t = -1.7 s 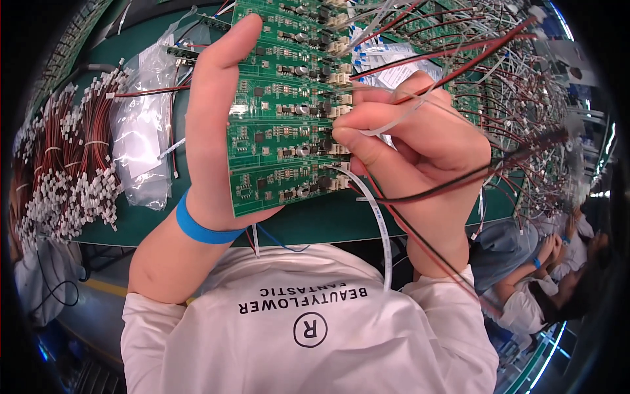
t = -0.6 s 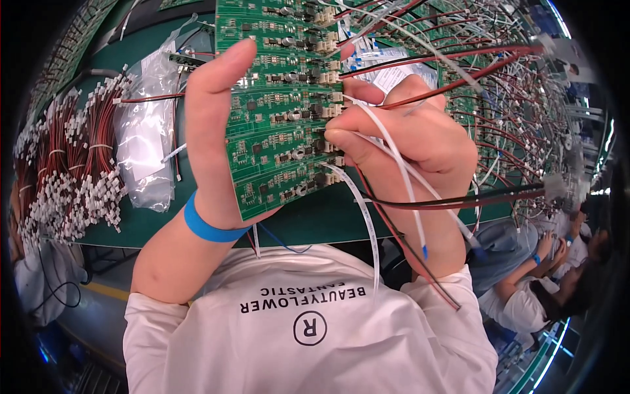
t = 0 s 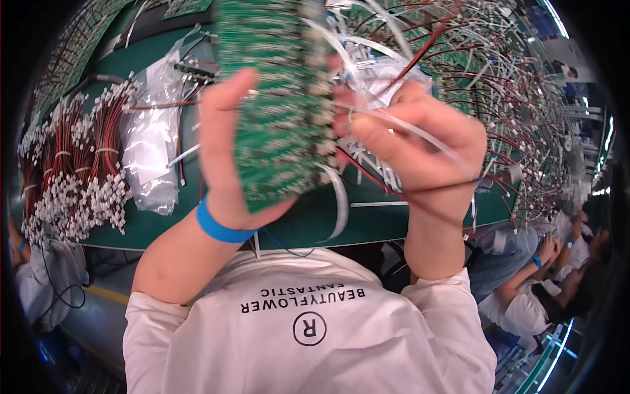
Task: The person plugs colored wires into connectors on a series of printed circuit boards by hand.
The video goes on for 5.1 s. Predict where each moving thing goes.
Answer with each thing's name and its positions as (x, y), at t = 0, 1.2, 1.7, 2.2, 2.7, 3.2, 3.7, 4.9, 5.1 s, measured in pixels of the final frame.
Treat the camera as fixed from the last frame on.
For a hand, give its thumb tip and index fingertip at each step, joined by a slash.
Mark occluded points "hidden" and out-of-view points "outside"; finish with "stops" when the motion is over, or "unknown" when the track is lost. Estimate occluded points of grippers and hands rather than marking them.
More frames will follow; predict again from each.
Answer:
green circuit board panel with wires: (278, 98) (291, 95) (271, 98) (269, 102) (271, 105) (273, 106) (276, 107) (281, 98) (284, 96)
white ribbon cable with blue tips: (418, 133) (472, 102) (450, 125) (395, 143) (387, 175) (383, 176) (381, 180) (362, 180) (357, 181)
left hand: (233, 69)/(313, 56) (233, 51)/(346, 75) (206, 45)/(343, 49) (188, 63)/(288, 25) (188, 57)/(298, 24) (193, 56)/(304, 28) (203, 58)/(313, 44) (203, 68)/(304, 48) (200, 69)/(307, 54)
right hand: (355, 142)/(351, 131) (398, 109)/(399, 90) (404, 135)/(413, 121) (349, 152)/(353, 136) (332, 144)/(340, 131) (331, 144)/(342, 133) (339, 142)/(338, 138) (334, 146)/(337, 137) (331, 142)/(331, 139)

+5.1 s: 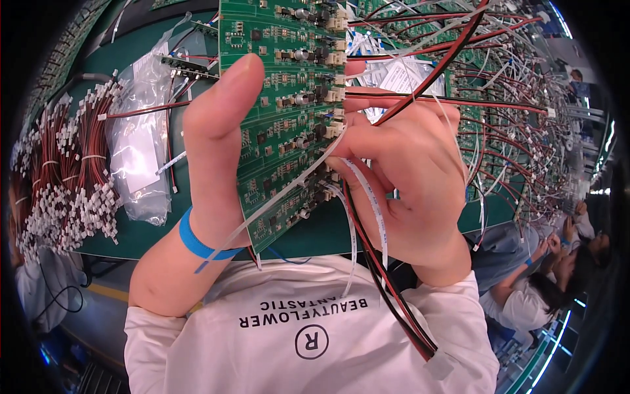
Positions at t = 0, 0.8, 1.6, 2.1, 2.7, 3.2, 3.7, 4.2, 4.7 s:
green circuit board panel with wires: (290, 98) (281, 112) (290, 117) (302, 115) (306, 111) (300, 103) (288, 105) (284, 109) (291, 119)
white ribbon cable with blue tips: (372, 197) (392, 197) (422, 182) (415, 207) (387, 205) (383, 203) (405, 201) (426, 195) (408, 198)
left hand: (183, 67)/(321, 46) (201, 47)/(319, 40) (180, 96)/(241, 59) (225, 54)/(348, 55) (254, 53)/(350, 66) (250, 52)/(344, 62) (223, 48)/(346, 53) (241, 37)/(359, 59) (199, 49)/(356, 43)
right hand: (342, 150)/(345, 148) (354, 165)/(352, 145) (358, 161)/(355, 149) (354, 166)/(358, 162) (341, 162)/(347, 154) (340, 163)/(348, 151) (410, 123)/(383, 116) (436, 107)/(420, 113) (351, 174)/(352, 144)

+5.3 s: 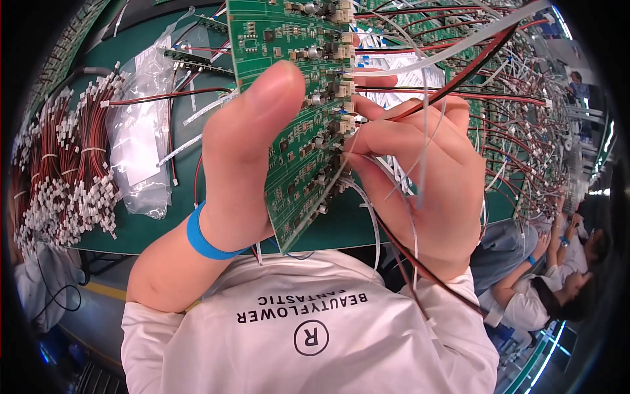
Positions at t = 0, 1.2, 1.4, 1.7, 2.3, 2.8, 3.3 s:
green circuit board panel with wires: (307, 103) (302, 101) (300, 101) (301, 100) (289, 87) (286, 99) (239, 45)
white ribbon cable with blue tips: (402, 195) (381, 177) (386, 168) (404, 195) (410, 148) (402, 203) (350, 199)
left hand: (189, 65)/(333, 39) (223, 56)/(348, 46) (214, 69)/(333, 42) (217, 53)/(343, 36) (245, 21)/(356, 31) (208, 34)/(346, 26) (84, 138)/outside
right hand: (362, 157)/(363, 147) (350, 145)/(347, 141) (351, 146)/(352, 140) (355, 149)/(363, 136) (393, 131)/(386, 99) (370, 156)/(366, 128) (374, 211)/(361, 197)

